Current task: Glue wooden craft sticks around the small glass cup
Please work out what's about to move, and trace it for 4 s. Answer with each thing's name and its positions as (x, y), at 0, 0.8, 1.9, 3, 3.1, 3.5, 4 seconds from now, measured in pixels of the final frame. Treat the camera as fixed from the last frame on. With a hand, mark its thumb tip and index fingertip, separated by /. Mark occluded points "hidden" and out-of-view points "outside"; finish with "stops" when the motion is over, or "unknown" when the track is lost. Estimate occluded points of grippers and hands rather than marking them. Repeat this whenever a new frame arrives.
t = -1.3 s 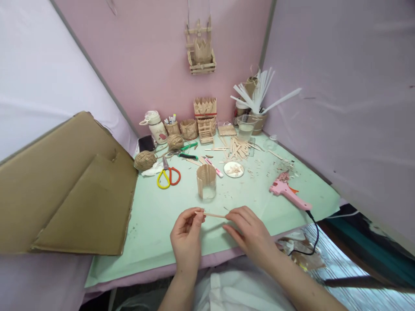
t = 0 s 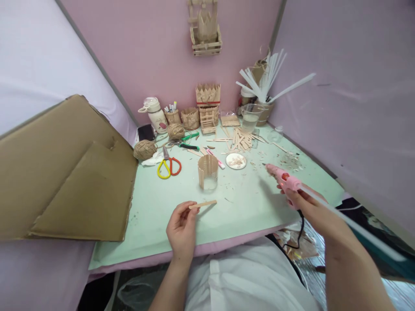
pink hot glue gun: (289, 182) (242, 208) (242, 209) (245, 205) (245, 205) (245, 205) (252, 197)
left hand: (194, 206)/(192, 204) (197, 213)/(197, 212) stops
right hand: (286, 187)/(279, 187) (245, 209)/(240, 224) (244, 210)/(242, 226) (247, 207)/(249, 223) (248, 206)/(250, 222) (248, 206)/(251, 222) (255, 200)/(255, 214)

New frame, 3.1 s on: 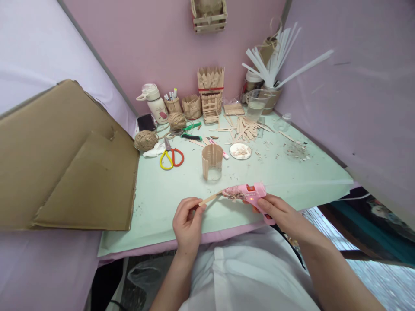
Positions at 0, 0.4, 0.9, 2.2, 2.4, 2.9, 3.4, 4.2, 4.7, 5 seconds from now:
pink hot glue gun: (251, 195) (251, 195) (259, 187) (291, 174) stops
wooden craft stick: (209, 200) (209, 199) (212, 197) (218, 180) (217, 180) (212, 181) (210, 178) (208, 173) stops
left hand: (202, 204)/(202, 203) (202, 204)/(202, 203) (201, 204)/(202, 203) (204, 174)/(201, 157) (203, 178)/(208, 147) (211, 180)/(212, 155) stops
right hand: (254, 196)/(255, 212) (255, 196)/(257, 212) (262, 190)/(261, 204) (226, 177)/(220, 177) (229, 172)/(224, 176) (222, 173)/(216, 175) (216, 171)/(210, 173) (213, 167)/(209, 167) stops

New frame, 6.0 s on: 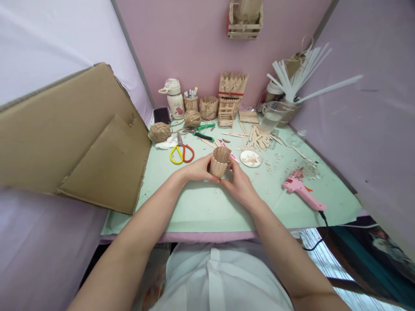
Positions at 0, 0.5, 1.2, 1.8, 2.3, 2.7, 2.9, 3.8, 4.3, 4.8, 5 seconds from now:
wooden craft stick: hidden hidden hidden hidden hidden hidden hidden (254, 137) (263, 140) (252, 182) (237, 190)
left hand: (221, 183)/(226, 157) (220, 185)/(226, 159) (220, 185)/(229, 159) (219, 183)/(227, 159) (218, 181)/(224, 161) (217, 182)/(222, 160) (215, 184)/(222, 162) (215, 174)/(223, 151) (204, 143)/(209, 139) (218, 167)/(215, 163) (230, 189)/(225, 184)
right hand: (219, 179)/(224, 156) (218, 180)/(223, 157) (221, 174)/(226, 155) (224, 167)/(224, 157) (240, 167)/(243, 153) (280, 131)/(280, 131) (269, 136)/(271, 134) (252, 139)/(253, 136) (264, 138)/(262, 136) (263, 180)/(260, 181) (251, 193)/(246, 193)

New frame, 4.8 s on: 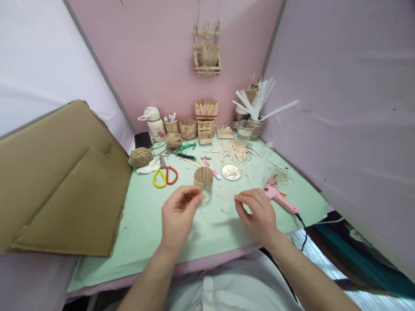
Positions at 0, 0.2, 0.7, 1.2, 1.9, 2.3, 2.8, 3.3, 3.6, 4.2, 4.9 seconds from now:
pink hot glue gun: (279, 198) (279, 198) (279, 198) (273, 195) (249, 214) (244, 218) stops
wooden craft stick: (230, 200) (217, 210) (208, 213) (206, 220) stops
left hand: (196, 190)/(194, 187) (210, 211)/(206, 206) (196, 220)/(194, 217) (197, 226)/(196, 224) (199, 226)/(200, 226) stops
right hand: (240, 196)/(237, 197) (232, 211)/(225, 212) (251, 199)/(255, 187) (272, 197)/(276, 193) (255, 215)/(246, 222) (249, 216)/(240, 224) (248, 217)/(242, 229) (247, 217)/(244, 234) (246, 216)/(244, 234) (247, 219)/(243, 233) (247, 215)/(243, 229)

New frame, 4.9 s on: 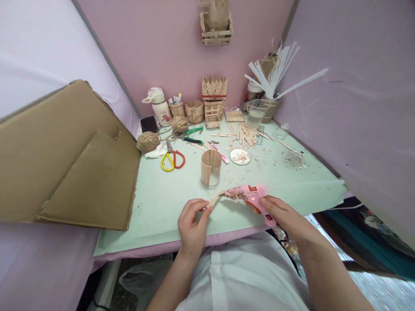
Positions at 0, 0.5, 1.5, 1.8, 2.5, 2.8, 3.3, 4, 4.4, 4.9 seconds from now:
pink hot glue gun: (253, 196) (253, 195) (287, 183) stops
wooden craft stick: (214, 201) (214, 200) (222, 203) (218, 193) (215, 181) (210, 179) (211, 177) stops
left hand: (209, 206)/(209, 206) (209, 206)/(210, 205) (217, 202)/(224, 202) (218, 195)/(223, 196) (206, 187)/(212, 154) (209, 188)/(216, 162) (211, 186)/(216, 162) stops
right hand: (257, 196)/(252, 209) (257, 195)/(253, 207) (237, 203)/(231, 194) (224, 196)/(215, 191) (223, 172)/(220, 175) (218, 172)/(214, 176) (217, 170)/(214, 174) stops

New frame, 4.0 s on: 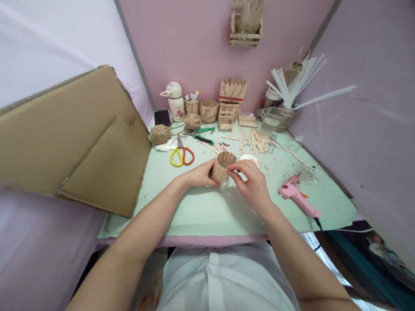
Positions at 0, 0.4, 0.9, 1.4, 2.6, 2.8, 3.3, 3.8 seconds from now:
right hand: (230, 170)/(228, 172) (229, 171)/(227, 173) (229, 172)/(226, 172) (231, 180)/(237, 162) (225, 180)/(231, 160) (227, 176)/(232, 161) (225, 179)/(231, 161) (224, 181)/(231, 160)

